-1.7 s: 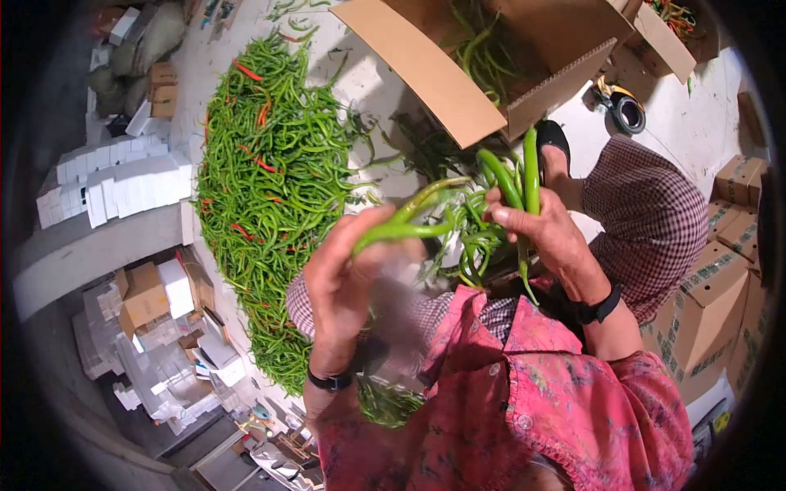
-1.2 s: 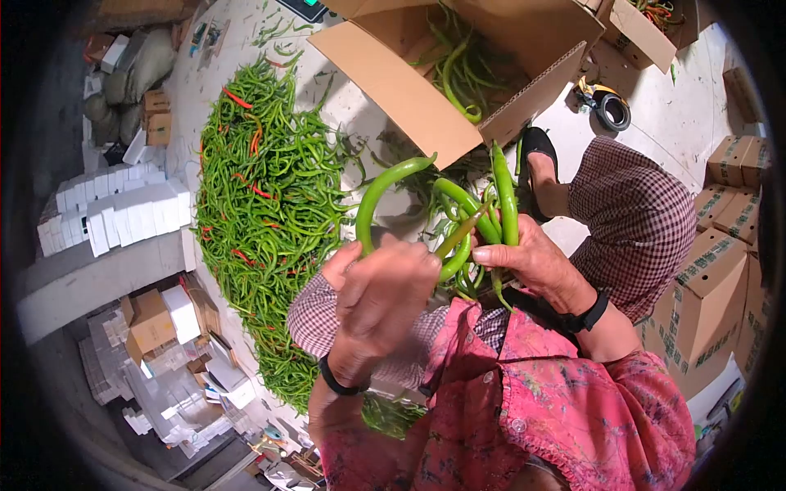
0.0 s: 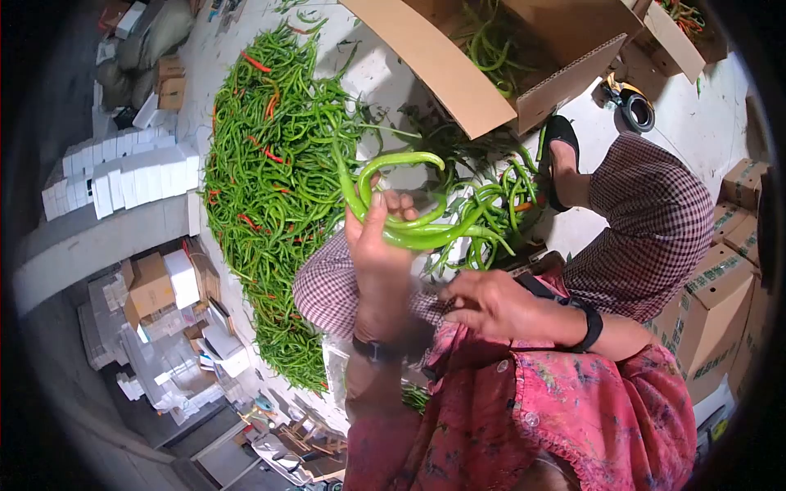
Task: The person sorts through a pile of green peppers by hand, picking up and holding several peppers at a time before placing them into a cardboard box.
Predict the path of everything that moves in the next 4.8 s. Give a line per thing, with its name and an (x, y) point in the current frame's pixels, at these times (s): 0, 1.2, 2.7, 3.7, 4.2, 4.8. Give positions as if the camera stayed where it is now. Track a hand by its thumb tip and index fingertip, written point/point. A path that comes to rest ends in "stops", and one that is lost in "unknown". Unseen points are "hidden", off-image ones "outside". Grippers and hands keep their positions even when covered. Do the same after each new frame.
bunch of curved green peppers: (403, 221) (388, 243) (422, 233) (441, 205) (454, 176) (459, 192)
small bunch of green peppers: hidden (533, 185) (471, 231) (466, 245) (492, 187) (486, 249)
left hand: (380, 197)/(377, 179) (361, 218)/(376, 200) (405, 200)/(416, 180) (433, 196)/(428, 161) (439, 188)/(402, 144) (460, 181)/(448, 166)
right hand: (458, 313)/(446, 295) (539, 191)/(519, 179) (473, 255)/(456, 256) (449, 271)/(439, 253) (491, 213)/(494, 180) (481, 297)/(458, 271)

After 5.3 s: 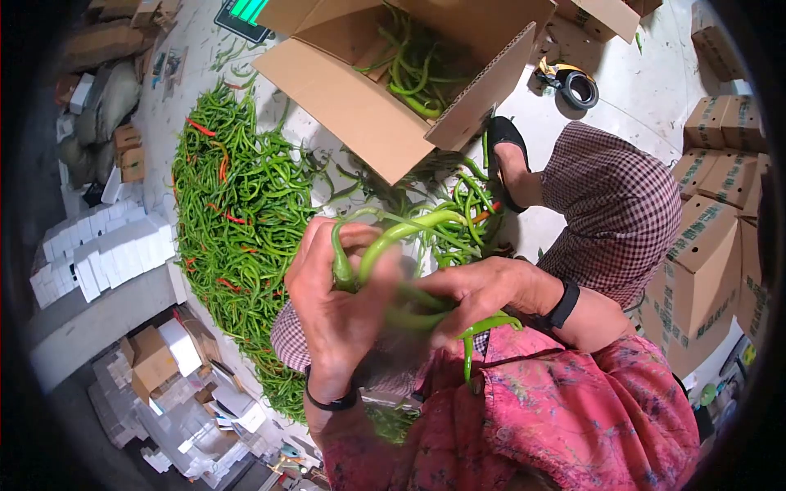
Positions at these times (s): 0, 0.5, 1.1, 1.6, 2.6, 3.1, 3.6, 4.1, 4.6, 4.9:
bunch of curved green peppers: (391, 245) (390, 209) (235, 237) (349, 22) (398, 45) hidden hidden hidden hidden hidden
small bunch of green peppers: (430, 307) (433, 278) (416, 193) (411, 214) (435, 218) (447, 226) (447, 229) hidden hidden hidden
left hand: (385, 251)/(370, 238) (382, 211)/(320, 174) (183, 159)/(203, 138) (328, 5)/(332, 5) (411, 10)/(417, 14) (436, 52)/(431, 57) (464, 67)/(470, 57) (462, 65)/(463, 57) (464, 61)/(467, 59) (468, 72)/(473, 66)
right hand: (434, 343)/(390, 290) (403, 277)/(380, 264) (423, 210)/(415, 201) (411, 231)/(411, 230) (430, 225)/(439, 234) (448, 234)/(460, 245) (452, 240)/(463, 252) (475, 248)/(482, 261) (474, 245)/(480, 257) (463, 242)/(470, 254)

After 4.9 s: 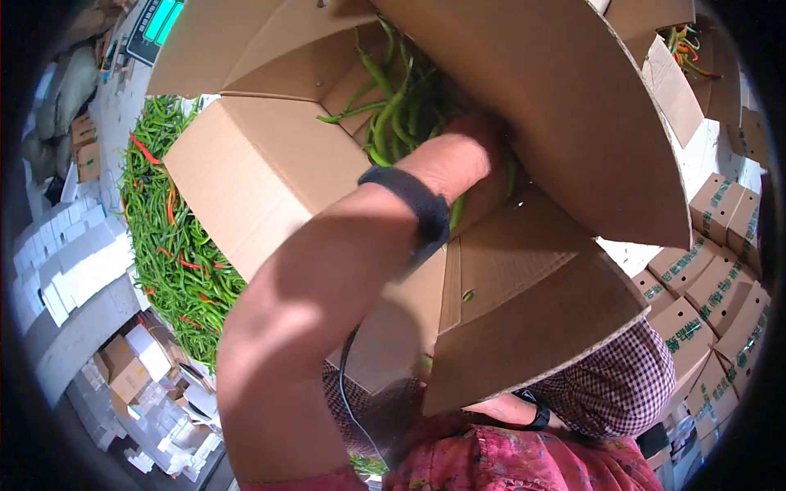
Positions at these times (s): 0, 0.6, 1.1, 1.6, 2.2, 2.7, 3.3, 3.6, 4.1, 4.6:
small bunch of green peppers: hidden (421, 442) outside (383, 196) (400, 111) (391, 127) hidden hidden hidden hidden
long green pepper: hidden (462, 208) (462, 208) (462, 208) hidden hidden (480, 301) (461, 263) (464, 210) hidden
left hand: (485, 143)/(490, 129) (397, 462)/(418, 432) outside (289, 199)/(317, 137) (355, 91)/(379, 75) (334, 85)/(363, 64) (454, 136)/(465, 127) (443, 101)/(451, 77) (159, 263)/(168, 214) (163, 341)/(159, 318)
right hand: (452, 386)/(456, 391) (426, 462)/(401, 452) outside (649, 471)/(664, 414) (471, 168)/(471, 162) (458, 206)/(458, 200) (563, 242)/(531, 235) (522, 203)/(495, 192) (492, 173)/(478, 164) (479, 189)/(460, 170)

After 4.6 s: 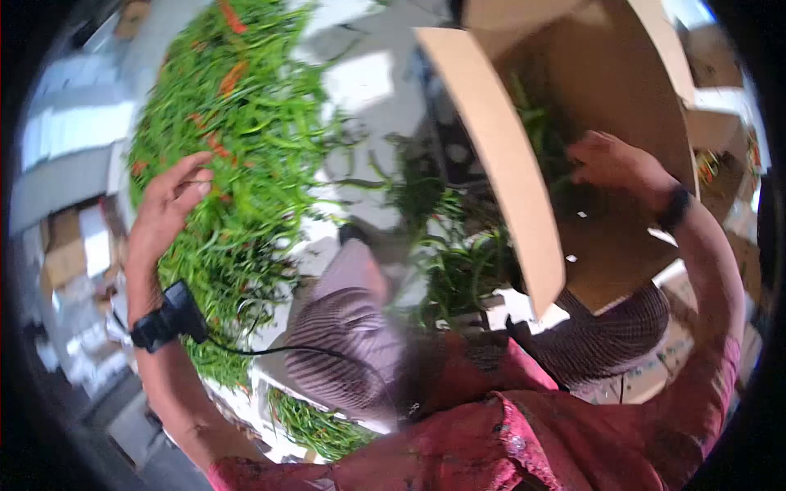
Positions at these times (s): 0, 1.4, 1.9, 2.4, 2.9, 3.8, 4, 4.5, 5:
large handful of green peppers: hidden hidden (305, 166) (256, 194) (156, 291) (260, 361) (278, 335) (266, 359) (300, 359)
bunch of curled green peppers: hidden hidden hidden hidden hidden (319, 360) (310, 376) (326, 386) (353, 323)
thin green pepper: hidden hidden hidden hidden hidden (322, 407) (348, 397) (320, 415) (333, 416)
left hand: (202, 190)/(205, 163) (315, 130)/(288, 109) (329, 196)/(309, 159) (256, 206)/(248, 177) (150, 313)/(156, 247) (280, 380)/(260, 322) (314, 362)/(281, 303) (295, 386)/(268, 314) (318, 392)/(307, 314)
right hand: (590, 182)/(579, 166) (409, 273)/(414, 267) (402, 190)/(399, 166) (431, 291)/(425, 283) (339, 310)/(337, 296) (336, 381)/(329, 357) (298, 397)/(303, 365) (323, 408)/(323, 382) (353, 342)/(341, 309)

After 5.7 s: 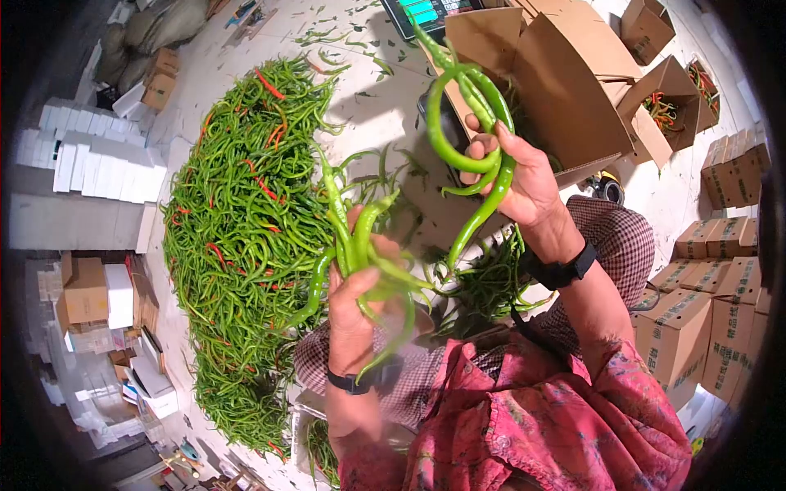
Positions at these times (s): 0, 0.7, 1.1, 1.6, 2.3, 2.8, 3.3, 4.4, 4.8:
large handful of green peppers: (359, 252) (385, 243) (396, 243) (400, 244) (392, 246) (375, 253) (391, 252) (472, 225) (468, 223)
bunch of curled green peppers: (481, 133) (501, 141) (483, 145) (556, 82) hidden hidden hidden hidden hidden
thin green pepper: (400, 329) (422, 327) (432, 320) (433, 333) (436, 332) (501, 227) hidden hidden hidden
left hand: (372, 272)/(360, 215) (410, 267)/(393, 210) (417, 257)/(403, 212) (425, 259)/(407, 212) (396, 255)/(403, 213) (364, 242)/(371, 212) (378, 242)/(387, 205) (397, 233)/(412, 223) (385, 232)/(383, 213)
right hand: (504, 127)/(468, 119) (500, 134)/(479, 119) (497, 131)/(477, 118) (562, 55)/(547, 54) (439, 301)/(446, 269) (499, 243)/(500, 234) (457, 266)/(454, 232) (487, 231)/(453, 210) (487, 230)/(456, 208)

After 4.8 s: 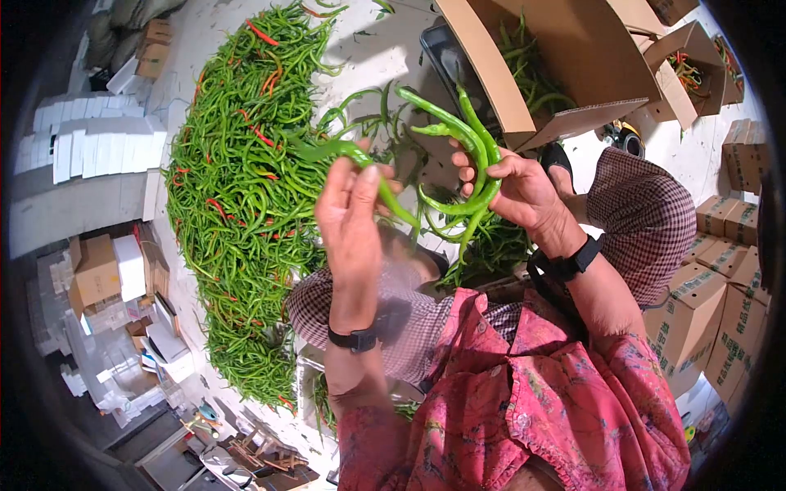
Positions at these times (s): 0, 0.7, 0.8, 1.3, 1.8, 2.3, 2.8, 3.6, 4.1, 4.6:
large handful of green peppers: (473, 160) (454, 160) (451, 159) (444, 154) (551, 80) hidden hidden hidden hidden hidden
left hand: (371, 169)/(370, 147) (446, 194)/(438, 169) (453, 194)/(443, 170) (452, 188)/(438, 168) (446, 209)/(426, 145) (282, 256)/(281, 244) (321, 212)/(310, 205) (322, 160)/(298, 174) (262, 164)/(245, 181) (277, 156)/(242, 162)
right hand: (495, 169)/(458, 143) (479, 188)/(453, 139) (476, 193)/(454, 141) (473, 190)/(457, 144) (542, 100)/(526, 66) (542, 44)/(533, 26) (468, 252)/(465, 244) (427, 217)/(428, 221) (425, 206)/(425, 209) (419, 202)/(419, 205)

